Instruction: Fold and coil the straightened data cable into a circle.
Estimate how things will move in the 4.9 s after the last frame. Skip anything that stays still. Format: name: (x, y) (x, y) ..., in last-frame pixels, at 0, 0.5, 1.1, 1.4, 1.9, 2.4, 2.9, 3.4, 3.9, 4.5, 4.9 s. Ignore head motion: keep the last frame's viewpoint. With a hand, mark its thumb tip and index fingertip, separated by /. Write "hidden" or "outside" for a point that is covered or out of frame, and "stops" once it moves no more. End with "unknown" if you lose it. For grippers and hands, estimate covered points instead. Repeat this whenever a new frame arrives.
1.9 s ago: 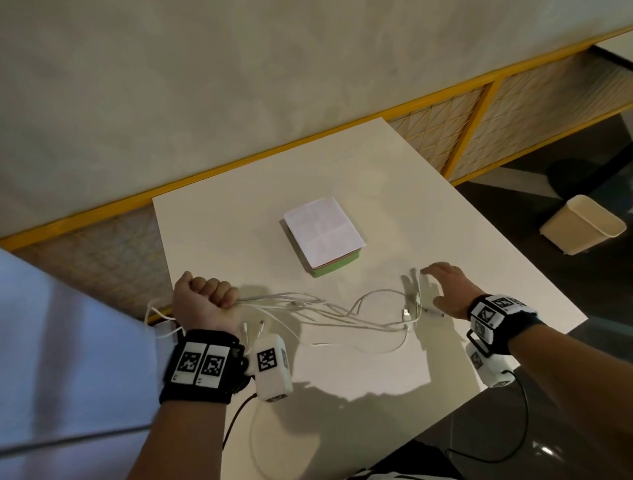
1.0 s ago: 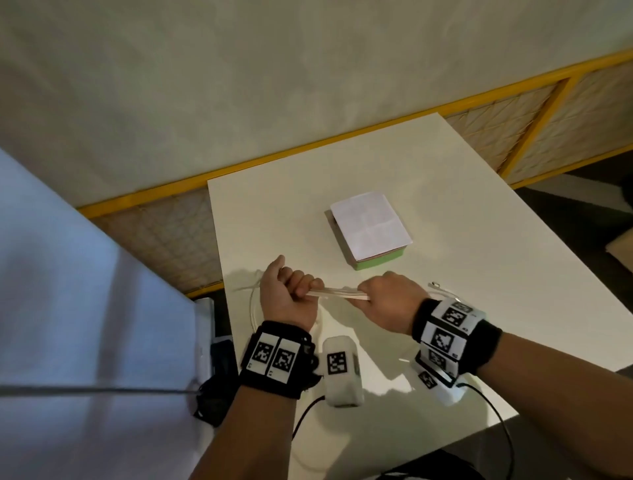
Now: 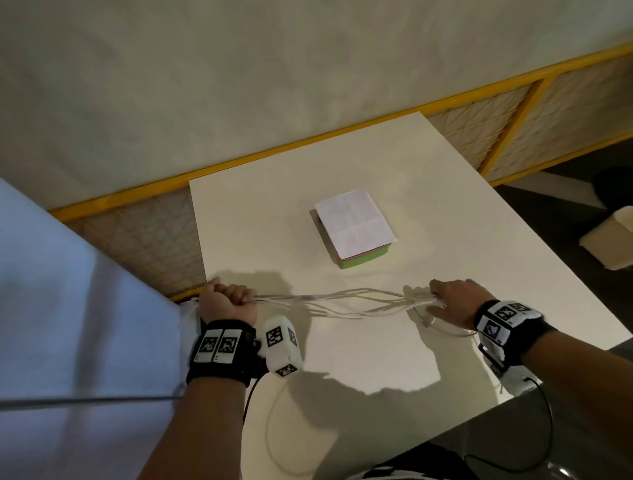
white data cable: (341, 302) (422, 312) (409, 312) (409, 317) (369, 329) (377, 324) (373, 329) (350, 331) (349, 325) (338, 320) (336, 315)
left hand: (224, 285)/(219, 301) (274, 263)/(271, 290) (254, 276)/(246, 301) (272, 275)/(263, 297) (254, 269)/(259, 270) (328, 289)/(331, 302) (324, 281)/(330, 305) (352, 301)/(348, 290) (351, 296)/(359, 306) (336, 258)/(334, 278) (310, 247)/(307, 275)
right hand: (429, 308)/(435, 297) (311, 307)/(315, 311) (332, 313)/(358, 325) (313, 329)/(307, 277) (321, 292)/(335, 296) (327, 284)/(343, 286) (327, 275)/(348, 289) (327, 242)/(345, 269) (333, 239)/(353, 264) (336, 326)/(319, 306) (344, 344)/(372, 351)

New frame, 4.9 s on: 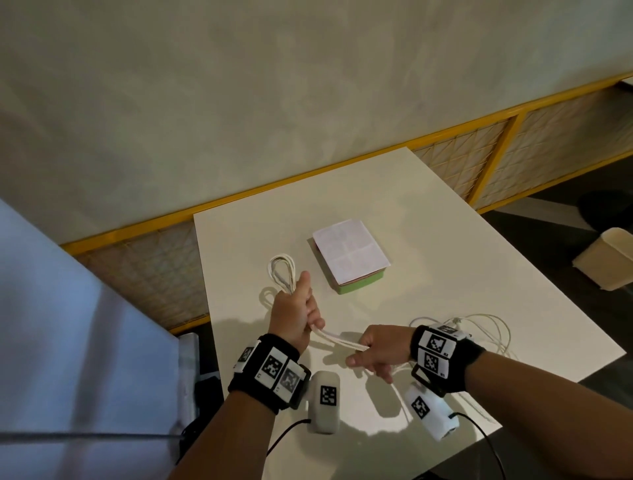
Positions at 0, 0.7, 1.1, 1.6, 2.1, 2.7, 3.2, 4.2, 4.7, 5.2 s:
white data cable: (334, 336) (333, 322) (339, 325) (332, 309) (330, 308) (335, 329) (334, 330) (320, 321) (332, 313) (333, 307)
left hand: (308, 272)/(306, 298) (339, 301)/(331, 325) (369, 331)/(354, 333) (352, 317)/(338, 329) (348, 307)/(348, 311) (347, 300)/(333, 316) (335, 296)/(337, 308) (326, 299)/(315, 324) (365, 327)/(342, 335) (352, 325)/(348, 320)
right hand: (343, 364)/(370, 371) (340, 299)/(333, 282) (346, 294)/(325, 281) (331, 282)/(311, 280) (329, 280)/(305, 276) (319, 265)/(310, 261) (316, 286)/(316, 247) (354, 304)/(339, 289) (346, 293)/(327, 264) (342, 293)/(318, 284)

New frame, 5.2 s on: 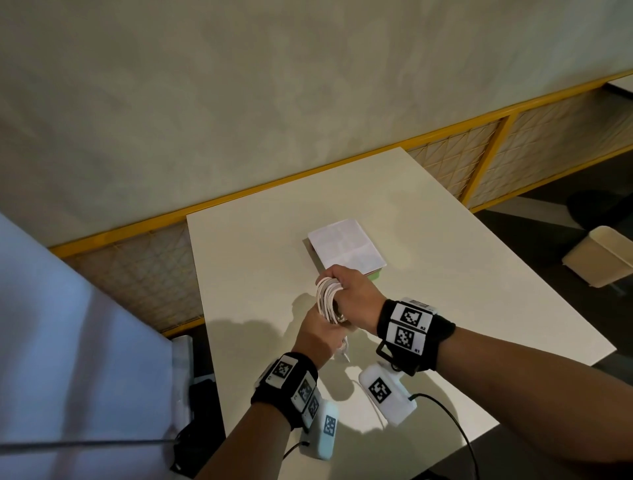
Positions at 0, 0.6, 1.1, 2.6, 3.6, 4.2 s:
white data cable: (330, 309) (327, 308) (298, 299) (310, 326) (319, 328) (323, 324)
left hand: (349, 327)/(345, 322) (352, 308)/(351, 309) (309, 281)/(317, 279) (309, 301)/(329, 321) (340, 327)/(334, 336) (350, 333)/(345, 327)
right hand: (340, 295)/(315, 286) (329, 287)/(307, 276) (323, 349)/(325, 355) (329, 313)/(309, 270) (325, 315)/(319, 295) (336, 306)/(317, 288)

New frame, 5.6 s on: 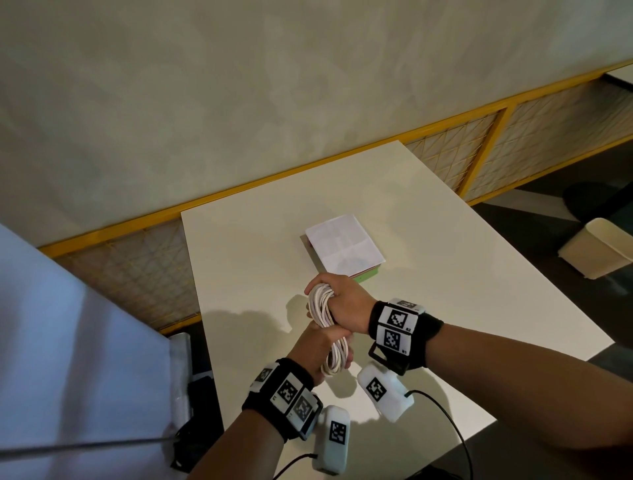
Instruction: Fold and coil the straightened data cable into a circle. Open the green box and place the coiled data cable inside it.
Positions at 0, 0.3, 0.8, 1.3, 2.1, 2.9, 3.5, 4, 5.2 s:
white data cable: (327, 326) (327, 322) (323, 320) (307, 291) (317, 277) (369, 298) (372, 292) (373, 287) (352, 283)
green box drawer: (366, 275) (366, 275) (366, 275) (366, 275) (366, 285) (363, 299) stops
left hand: (352, 336)/(349, 341) (350, 329)/(346, 334) (344, 324)/(346, 323) (321, 291)/(317, 304) (332, 279)/(327, 288) (353, 306)/(354, 301) (357, 330)/(361, 309) (336, 275)/(328, 249) (332, 273)/(326, 270)
right hand: (334, 303)/(305, 297) (329, 299)/(302, 291) (334, 311)/(317, 287) (374, 303)/(361, 273) (377, 297)/(370, 290) (361, 298)/(364, 270) (365, 306)/(369, 300) (383, 299)/(389, 301) (367, 287)/(370, 281)

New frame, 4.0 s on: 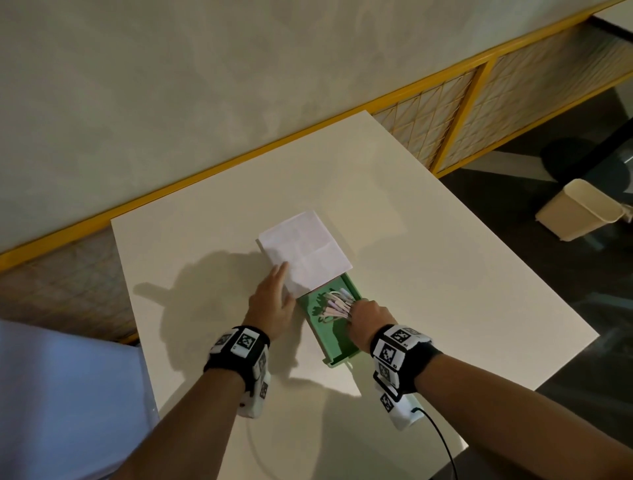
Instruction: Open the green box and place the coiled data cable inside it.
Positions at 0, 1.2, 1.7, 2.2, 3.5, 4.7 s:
white data cable: (338, 306) (316, 296) (321, 294) (319, 295) (320, 302) (326, 301)
green box drawer: (336, 319) (336, 319) (336, 319) (336, 319) (336, 319) (331, 303)
left hand: (295, 293)/(283, 261) (291, 288)/(285, 283) (309, 299)/(289, 290) (316, 303)/(302, 299) (310, 295)/(296, 298) (283, 309)/(299, 284)
right hand: (350, 317)/(358, 316) (333, 298)/(338, 289) (334, 298)/(345, 288) (331, 300)/(345, 292) (319, 319)/(333, 275) (345, 322)/(337, 320)

